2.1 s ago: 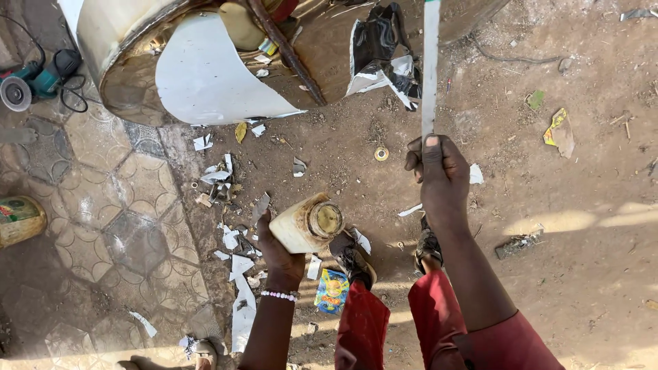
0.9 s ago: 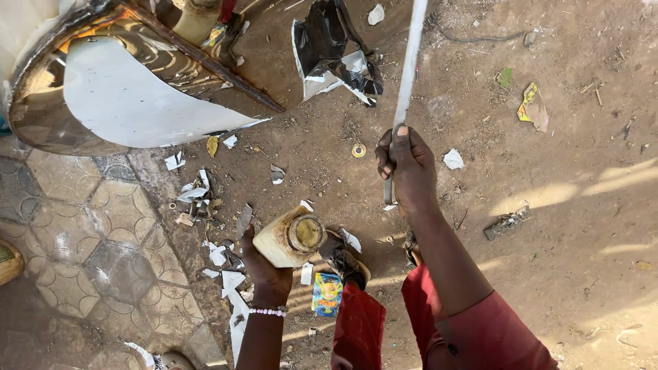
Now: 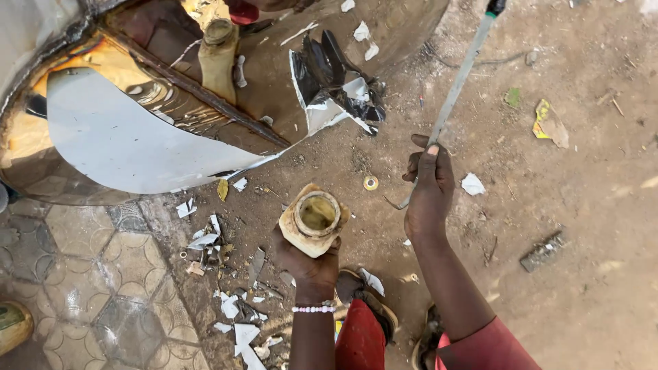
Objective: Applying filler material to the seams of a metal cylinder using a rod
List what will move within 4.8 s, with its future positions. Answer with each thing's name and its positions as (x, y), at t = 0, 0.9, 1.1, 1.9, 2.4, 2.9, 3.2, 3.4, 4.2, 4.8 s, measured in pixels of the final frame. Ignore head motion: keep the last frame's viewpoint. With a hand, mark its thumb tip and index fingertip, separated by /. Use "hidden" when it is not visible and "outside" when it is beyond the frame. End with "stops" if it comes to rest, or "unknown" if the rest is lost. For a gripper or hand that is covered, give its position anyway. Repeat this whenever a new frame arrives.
stained cream plastic jar: (313, 221) (295, 166) (296, 159) (296, 156) (302, 154) (305, 148) (307, 149) (304, 151) (310, 151) (310, 150)
flat metal applicator rod with green tip: (449, 103) (419, 86) (411, 87) (404, 77) (412, 86) (414, 79) (413, 78) (413, 83) (415, 89) (412, 91)
left hand: (283, 217)/(308, 207) (278, 171)/(297, 155) (273, 175)/(294, 154) (277, 174)/(298, 152) (285, 174)/(304, 151) (288, 170)/(307, 150) (292, 170)/(310, 150) (288, 171)/(307, 149) (299, 172)/(316, 149) (302, 173)/(318, 148)
right hand: (436, 148)/(419, 138) (405, 134)/(400, 125) (399, 133)/(391, 126) (388, 129)/(380, 123) (392, 134)/(386, 125) (402, 129)/(397, 112) (402, 134)/(399, 114) (400, 133)/(397, 113) (397, 138)/(393, 123) (397, 141)/(387, 127)

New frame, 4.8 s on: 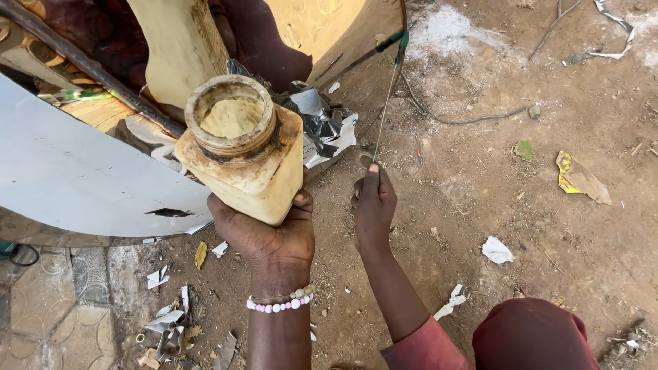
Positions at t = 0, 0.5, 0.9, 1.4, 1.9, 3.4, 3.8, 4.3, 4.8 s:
stained cream plastic jar: (240, 152) (251, 149) (261, 151) (262, 150) (263, 147) (262, 141) (264, 138) (248, 157) (232, 178)
flat metal applicator rod with green tip: (386, 108) (382, 106) (381, 114) (375, 124) (377, 124) (368, 150) (368, 128) (440, 106) (450, 208)
left hand: (224, 180)/(256, 156) (229, 177)/(262, 155) (230, 172)/(262, 152) (230, 168)/(261, 148) (228, 169)/(263, 151) (233, 172)/(269, 147) (234, 167)/(270, 143) (190, 162)/(215, 140) (143, 173)/(171, 165)
right hand: (375, 168)/(363, 154) (380, 162)/(363, 148) (375, 157)/(359, 162) (371, 160)/(355, 166) (370, 160)/(355, 165) (363, 173)/(351, 172) (363, 156)/(349, 159) (470, 152)/(452, 161) (513, 231)/(487, 208)

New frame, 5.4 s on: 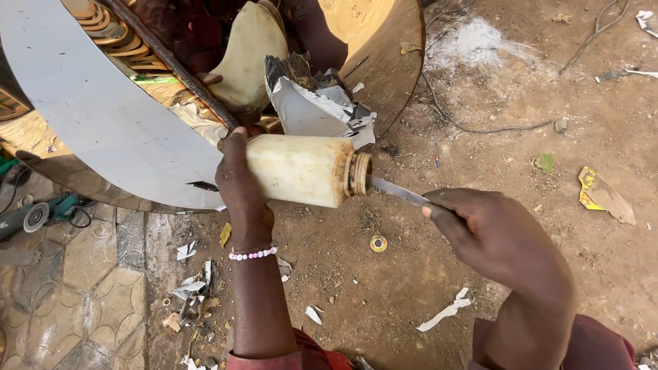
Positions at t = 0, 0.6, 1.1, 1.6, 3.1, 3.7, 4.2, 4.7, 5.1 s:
stained cream plastic jar: (305, 171) (284, 141) (282, 133) (288, 131) (290, 130) (287, 131) (287, 130) (287, 130) (293, 127)
flat metal applicator rod with green tip: (401, 192) (450, 138) (429, 126) (407, 134) (373, 160) (366, 172) (357, 177) (360, 180) (347, 188)
left hand: (242, 130)/(256, 139) (224, 139)/(242, 128) (233, 124)/(255, 120) (244, 114)/(264, 106) (252, 115)/(266, 108) (246, 127)/(260, 106) stops
right hand: (429, 213)/(428, 218) (492, 196)/(474, 199) (430, 168)/(417, 169) (401, 166)/(388, 167) (365, 180)/(355, 180) (356, 187)/(350, 185) (346, 192)/(342, 192) (353, 190)/(347, 187) (339, 198)/(337, 198)

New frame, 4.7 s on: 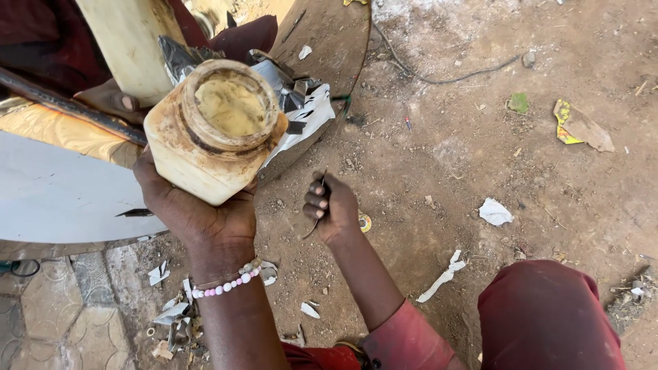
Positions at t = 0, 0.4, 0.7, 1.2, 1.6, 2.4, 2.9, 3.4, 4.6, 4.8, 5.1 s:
stained cream plastic jar: (215, 132) (222, 125) (215, 127) (219, 124) (214, 126) (202, 131) (195, 133) (156, 168) outside (204, 365) (255, 336)
flat metal applicator rod with green tip: (328, 164) (316, 175) (298, 194) (302, 191) (292, 203) (295, 193) (294, 196) (263, 221) (311, 207) (322, 194) (297, 189)
left hand: (154, 141)/(169, 108) (160, 139)/(171, 106) (152, 143)/(169, 109) (150, 143)/(169, 110) (135, 152)/(163, 118) (130, 156)/(149, 136) (122, 161)/(149, 152) (75, 192)/(109, 175) outside/(71, 355) outside/(188, 342) (226, 358)/(240, 331)
right hand: (322, 177)/(314, 176) (309, 188)/(306, 189) (293, 204)/(292, 207) (295, 198)/(294, 200) (289, 209)/(286, 213) (290, 204)/(291, 206) (290, 207)/(287, 210) (260, 231)/(260, 233) (338, 213)/(333, 210) (346, 191)/(343, 186) (321, 187)/(330, 182)

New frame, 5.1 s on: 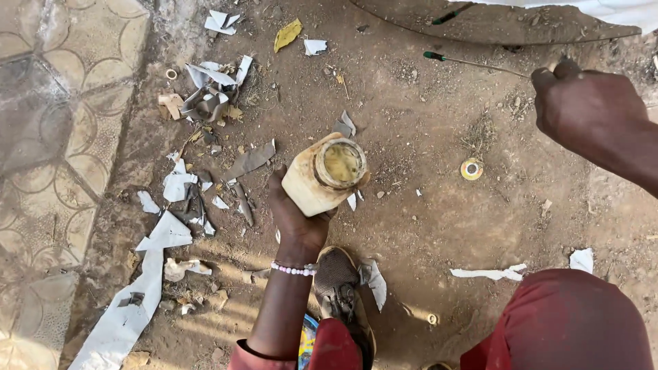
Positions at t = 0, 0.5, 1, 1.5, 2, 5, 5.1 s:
stained cream plastic jar: (325, 175) (324, 182) (331, 186) (335, 187) (336, 190) (308, 182) (308, 181)
flat metal applicator rod with green tip: (504, 70) (527, 54) (527, 59) (512, 62) (502, 58) hidden (521, 39)
left hand: (282, 169)/(310, 157) (281, 175)/(304, 165) (289, 179)/(312, 171) (293, 179)/(319, 173) (294, 183)/(317, 179) (260, 179)/(275, 177) (261, 179)/(274, 178)
right hand: (548, 93)/(551, 97) (564, 96)/(570, 82) (577, 95)/(573, 65) (545, 90)/(550, 67) (542, 87)/(543, 64) unknown

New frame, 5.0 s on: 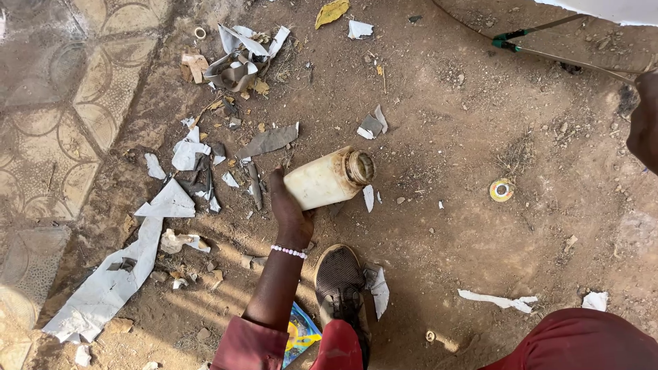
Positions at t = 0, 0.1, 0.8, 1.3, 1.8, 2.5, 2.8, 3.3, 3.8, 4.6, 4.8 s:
stained cream plastic jar: (328, 179) (328, 178) (320, 180) (323, 178) (323, 182) (322, 185) (323, 184) (319, 182) (325, 180) (316, 187) (316, 184)
flat metal applicator rod with green tip: hidden (580, 64) (552, 50) (585, 62) (539, 39) (525, 47) (531, 55) (547, 73) (522, 89) (495, 71) (492, 70)
left hand: (279, 169)/(292, 168) (280, 169)/(292, 169) (273, 172)/(291, 177) (273, 170)/(290, 173) (272, 173)/(291, 174) (273, 177)/(290, 177) (272, 178)/(290, 177) (270, 175)/(289, 177) (278, 172)/(290, 169) (267, 179)/(286, 181) (268, 177)/(286, 181)

